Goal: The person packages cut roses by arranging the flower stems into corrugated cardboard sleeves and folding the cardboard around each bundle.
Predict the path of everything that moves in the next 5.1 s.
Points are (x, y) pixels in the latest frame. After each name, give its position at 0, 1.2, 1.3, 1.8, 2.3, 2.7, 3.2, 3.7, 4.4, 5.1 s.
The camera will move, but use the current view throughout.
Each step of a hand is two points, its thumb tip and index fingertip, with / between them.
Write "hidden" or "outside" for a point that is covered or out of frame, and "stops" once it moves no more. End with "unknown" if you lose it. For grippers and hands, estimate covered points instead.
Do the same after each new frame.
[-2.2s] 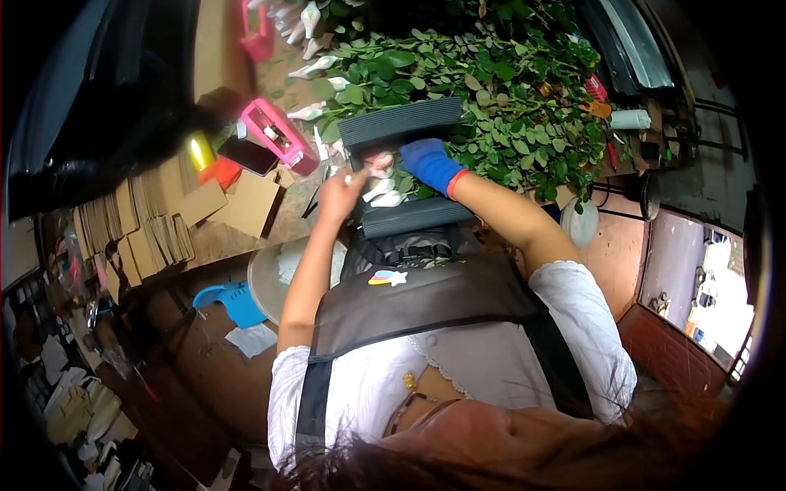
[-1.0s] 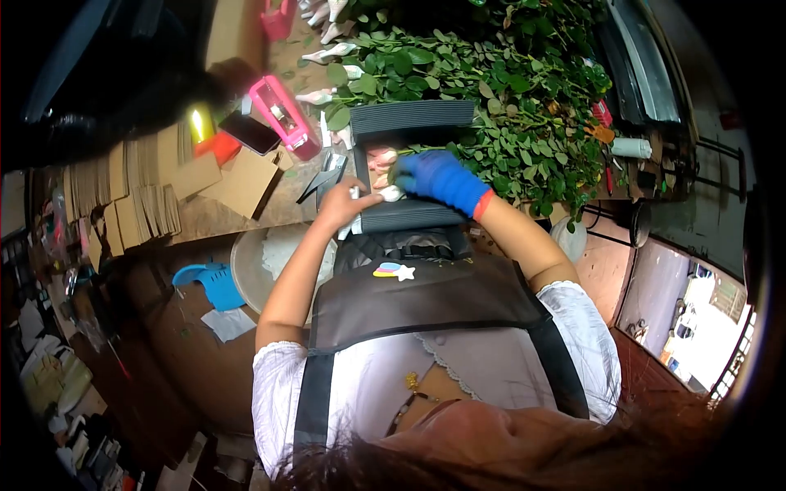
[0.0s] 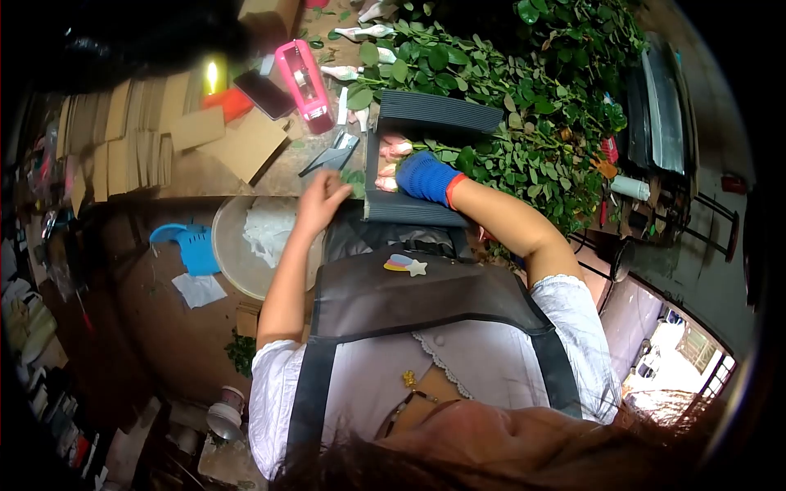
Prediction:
left hand: (349, 191)/(334, 177) (395, 172)/(385, 147) (398, 166)/(387, 149) (396, 163)/(378, 137) (398, 150)/(383, 130) (397, 153)/(382, 138) (392, 151)/(378, 141) (340, 131)/(327, 120) unknown
right hand: (393, 181)/(386, 176) (406, 162)/(408, 160) (410, 163)/(412, 161) (404, 151)/(408, 146) (416, 154)/(420, 147) (404, 145)/(406, 142) (386, 145)/(394, 140) (414, 201)/(405, 167) (436, 189)/(424, 156) (471, 175)/(477, 171)

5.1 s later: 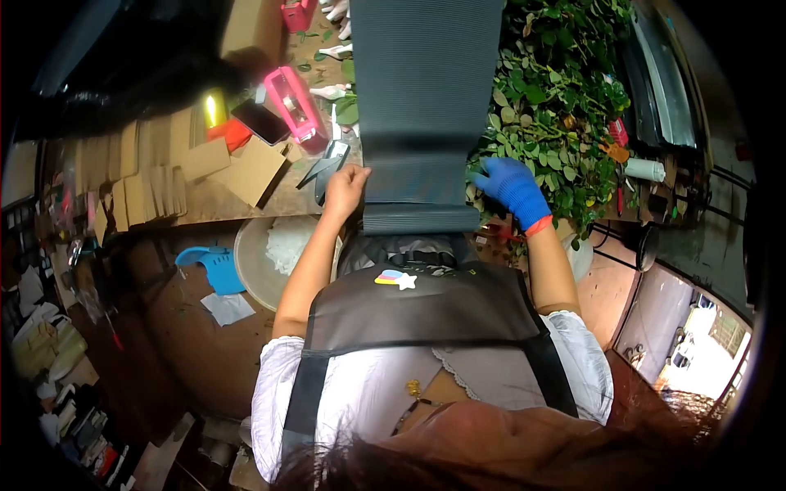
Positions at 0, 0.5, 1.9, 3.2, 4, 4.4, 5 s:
dark corrugated cardboard sheet: (424, 104) (426, 105) (416, 127) stops
small brown cardboard piece: hidden hidden (336, 180) (403, 167) (404, 166) (403, 164) (401, 160)
leafy rose stem: hidden hidden hidden hidden (503, 115) (482, 171) (467, 193)
left hand: (369, 171)/(362, 178) (403, 178)/(410, 155) (406, 185)/(413, 152) (393, 182)/(394, 177) (393, 182)/(394, 175) (396, 197)/(391, 157) (394, 206)/(395, 188)
right hand: (466, 177)/(473, 172) (424, 197)/(414, 184) (350, 179)/(340, 167) (474, 109)/(472, 75) (495, 98)/(491, 89) (538, 171)/(532, 158) (488, 109)/(486, 99)

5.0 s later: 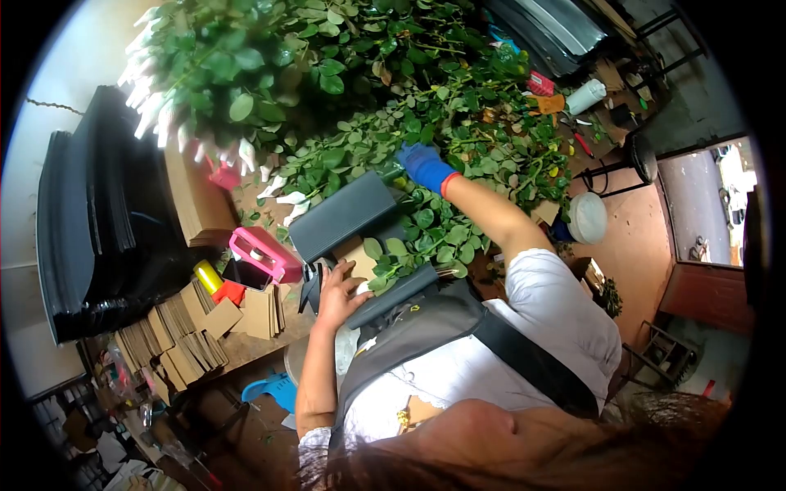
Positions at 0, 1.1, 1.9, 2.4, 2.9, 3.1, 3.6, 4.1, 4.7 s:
leafy rose stem: hidden (388, 93) (412, 218) (424, 243) hidden hidden hidden hidden hidden
leafy rose stem: hidden hidden hidden hidden (358, 201) (420, 229) (418, 233) hidden hidden
leafy rose stem: hidden hidden hidden hidden hidden hidden (355, 150) (391, 232) (414, 236)
left hand: (369, 297)/(363, 282) (370, 297)/(362, 285) (367, 294)/(351, 261) (367, 296)/(361, 272) (358, 283)/(358, 269) (353, 282)/(340, 257) (354, 273)/(352, 264) (356, 272)/(347, 258) (359, 272)/(349, 252)
right hand: (407, 163)/(402, 156) (407, 92)/(393, 83) (483, 174)/(464, 168) (414, 150)/(399, 135) (424, 159)/(396, 159) (463, 202)/(443, 201) (367, 125)/(358, 116) (428, 182)/(410, 182) (416, 137)/(411, 131)

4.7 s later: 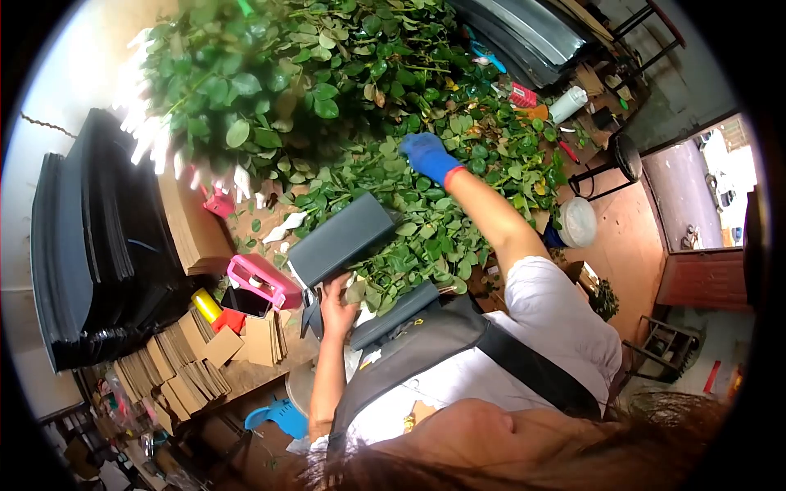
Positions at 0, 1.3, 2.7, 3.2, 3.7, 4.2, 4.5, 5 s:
leafy rose stem: hidden (369, 149) (305, 238) (396, 238) (380, 249) (387, 243) (392, 244) (391, 250)
white foam bud nets: hidden hidden (197, 279) (337, 279) (337, 278) (341, 278) (305, 306) (302, 314)
left hand: (359, 294)/(349, 275) (358, 291)/(346, 276) (359, 290)/(341, 275) (357, 290)/(343, 278) (359, 291)/(346, 283) (338, 279)/(335, 284) (311, 304)/(314, 309) (309, 304)/(314, 304)
right hand: (408, 157)/(402, 152) (407, 121)/(403, 118) (371, 217)/(352, 215) (425, 225)/(415, 218) (365, 283)/(361, 266) (364, 265)/(375, 256) stops

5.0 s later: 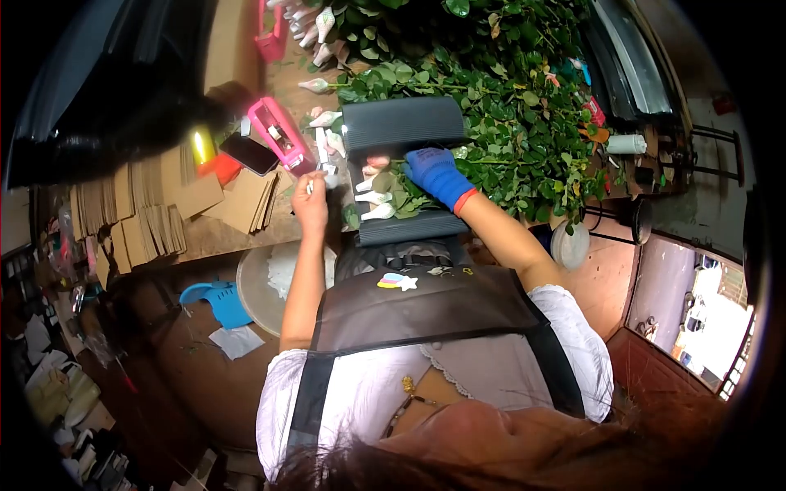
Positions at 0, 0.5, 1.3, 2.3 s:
white foam bud nets: (312, 185) (320, 194) (338, 205) (296, 269)
left hand: (327, 177)/(330, 180) (318, 183)/(323, 187) (333, 196)/(335, 202) (310, 260)/(303, 266)
right hand: (400, 170)/(412, 164) (403, 178)/(410, 162) (400, 191)/(404, 186) (398, 212)/(400, 202)

